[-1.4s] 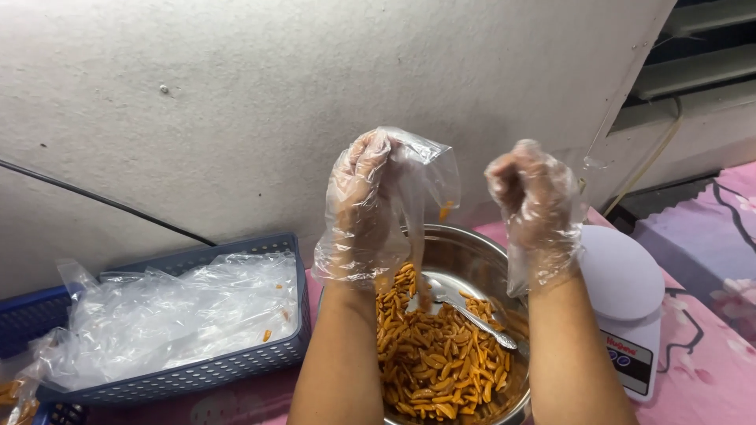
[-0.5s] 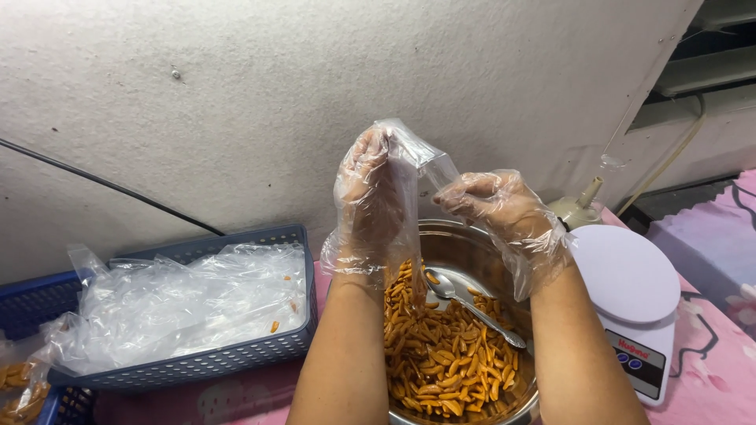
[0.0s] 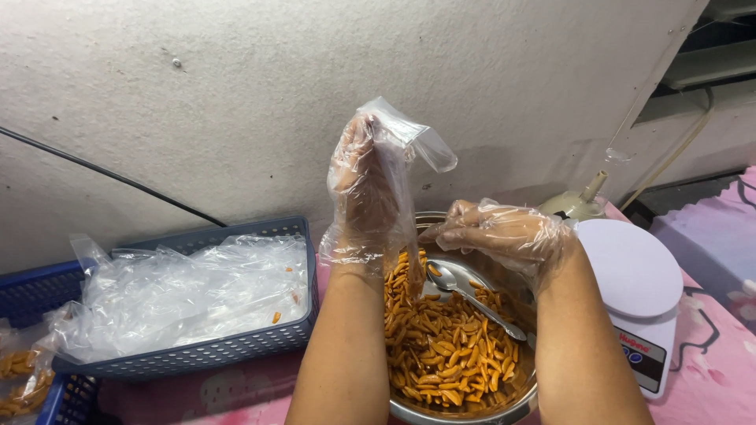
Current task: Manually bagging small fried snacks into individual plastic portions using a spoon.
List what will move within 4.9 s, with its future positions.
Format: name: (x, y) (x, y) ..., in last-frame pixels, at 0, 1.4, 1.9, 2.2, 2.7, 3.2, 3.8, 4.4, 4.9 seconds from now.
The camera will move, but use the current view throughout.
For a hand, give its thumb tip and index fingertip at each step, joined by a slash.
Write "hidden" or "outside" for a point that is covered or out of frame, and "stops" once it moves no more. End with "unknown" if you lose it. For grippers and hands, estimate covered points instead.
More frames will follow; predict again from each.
small clear plastic bag with fried snacks: (400, 183) (408, 183) (407, 187) (407, 187) (412, 188) (418, 186) (454, 107) (465, 179) (468, 188)
left hand: (383, 139)/(386, 119) (380, 134)/(378, 114) (381, 134)/(384, 113) (384, 134)/(385, 118) (391, 128)/(391, 122) (396, 120)/(399, 112) outside (427, 190)/(419, 173) (474, 256)/(472, 242)
right hand: (429, 241)/(436, 254) (451, 253)/(423, 219) (435, 258)/(407, 221) (430, 255)/(408, 221) (443, 231)/(430, 212) (444, 204)/(437, 189) (484, 202)/(405, 151) (487, 133)/(457, 124) (508, 138)/(475, 125)

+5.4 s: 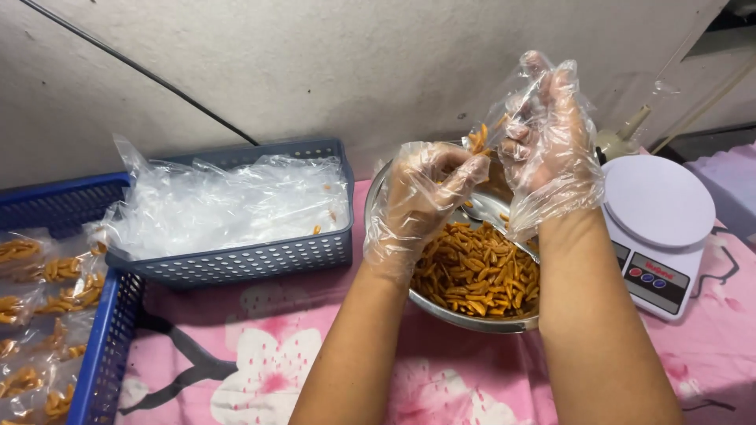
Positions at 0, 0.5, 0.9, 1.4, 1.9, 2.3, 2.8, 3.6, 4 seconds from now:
small clear plastic bag with fried snacks: (502, 116) (495, 126) (493, 130) (474, 124) (473, 139) (469, 138) (496, 141) (473, 167) (478, 129)
left hand: (484, 162)/(480, 174) (473, 168)/(477, 142) (466, 184)/(485, 156) (468, 165)/(472, 154) (468, 155)/(471, 144) (468, 157)/(466, 158) (463, 181)/(468, 190) (456, 141)/(458, 121) (464, 150)/(467, 144)
right hand: (569, 64)/(529, 56) (559, 65)/(516, 62) (562, 66)/(518, 63) (546, 68)/(502, 66) (517, 77)/(479, 75) (518, 75)/(475, 76) (574, 65)/(529, 54) (503, 89)/(454, 95) (532, 70)/(499, 56)

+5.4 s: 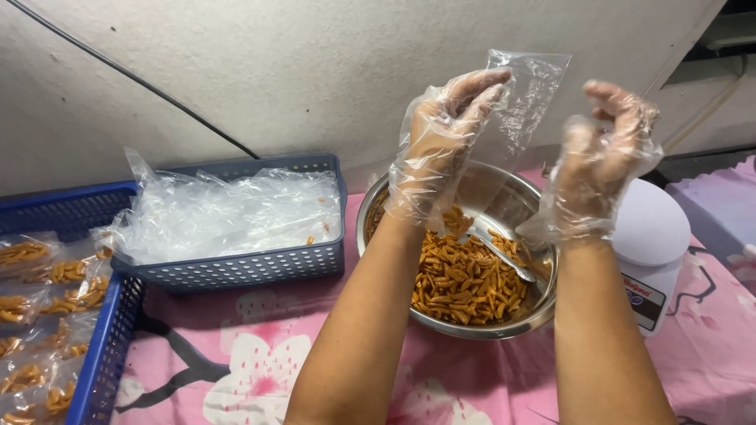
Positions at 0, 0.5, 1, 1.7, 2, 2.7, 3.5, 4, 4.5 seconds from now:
small clear plastic bag with fried snacks: (499, 136) (507, 139) (514, 140) (522, 150) (522, 150) (515, 164) (516, 153) (507, 162) (497, 177)
left hand: (498, 92)/(511, 79) (507, 99)/(516, 91) (512, 99)/(512, 95) (517, 126)/(503, 94) (521, 134)/(521, 126) (531, 167)/(536, 90) (514, 126)/(514, 82) (501, 150)/(528, 96) (491, 115)/(493, 101)
right hand: (606, 137)/(590, 91) (547, 97)/(547, 80) (595, 111)/(550, 90) (583, 90)/(588, 121) (559, 77)/(561, 76) (558, 96)/(557, 100) (590, 83)/(591, 53) (524, 154)/(528, 113) (510, 139)/(540, 136)

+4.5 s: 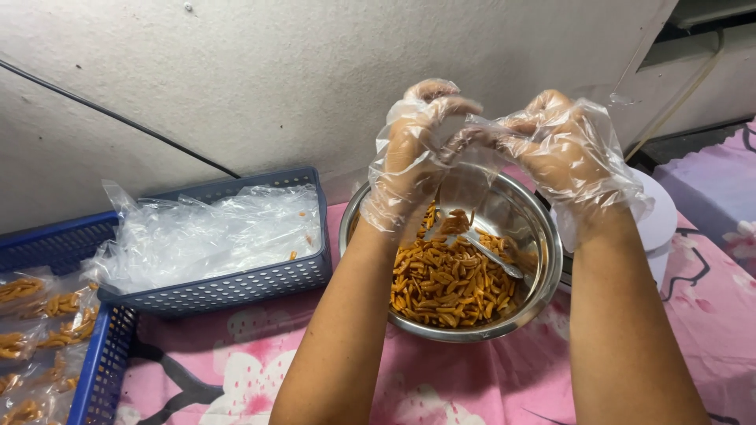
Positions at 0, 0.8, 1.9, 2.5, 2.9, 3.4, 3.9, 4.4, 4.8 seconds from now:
small clear plastic bag with fried snacks: (468, 177) (462, 178) (469, 183) (465, 182) (454, 177) (462, 178) (468, 174) (448, 158) (444, 160)
left hand: (450, 117)/(455, 102) (445, 122)/(442, 131) (467, 171)/(479, 147) (478, 173)/(461, 147) (447, 147)/(447, 135) (461, 146)/(459, 143) (461, 154)/(458, 154) (434, 129)/(431, 131) (430, 129)/(425, 130)
right hand: (478, 137)/(509, 132) (512, 122)/(493, 93) (496, 137)/(498, 116) (487, 130)/(489, 123) (454, 154)/(456, 127) (484, 142)/(486, 146) (487, 139)/(488, 142) (461, 159)/(453, 134) (463, 148)/(460, 141)

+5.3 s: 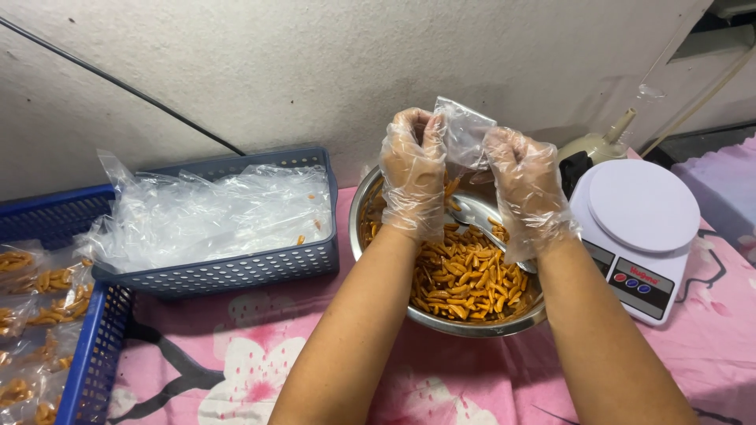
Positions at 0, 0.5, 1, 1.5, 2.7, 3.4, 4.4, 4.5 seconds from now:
small clear plastic bag with fried snacks: (461, 149) (471, 159) (465, 160) (473, 165) (491, 166) (487, 172) (473, 158) (465, 158)
left hand: (440, 114)/(430, 122) (456, 119)/(439, 119) (468, 111)/(449, 135) (457, 117)/(447, 137) (515, 173)/(495, 147) (491, 170)/(492, 123) (469, 137)/(465, 148) (463, 134)/(457, 144)
right hand: (487, 131)/(475, 134) (489, 123)/(484, 129) (461, 122)/(467, 126) (464, 124)/(482, 125) (526, 114)/(529, 114) (493, 149)/(491, 149) (489, 141)/(482, 133) (495, 162)/(486, 135)

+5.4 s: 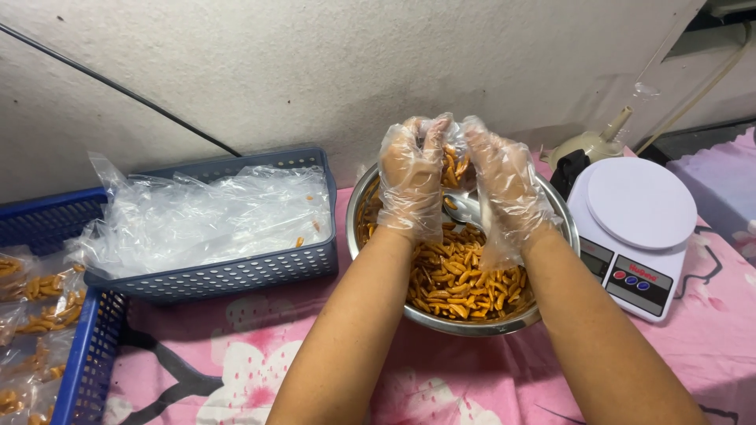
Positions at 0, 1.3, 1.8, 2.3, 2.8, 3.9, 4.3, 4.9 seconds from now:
small clear plastic bag with fried snacks: (455, 156) (446, 136) (449, 137) (451, 145) (465, 150) (471, 151) (459, 150) (246, 192)
left hand: (446, 116)/(437, 138) (458, 123)/(443, 132) (437, 114)/(433, 126) (435, 115)/(435, 122) (447, 120)/(444, 135) (458, 123)/(459, 144) (430, 108)/(416, 154) (207, 145)/(223, 136)
right hand: (473, 127)/(467, 144) (434, 144)/(450, 124) (453, 135)/(473, 117) (460, 122)/(460, 138) (478, 124)/(492, 132) (537, 103)/(500, 123) (473, 131)/(470, 121) (227, 176)/(242, 193)

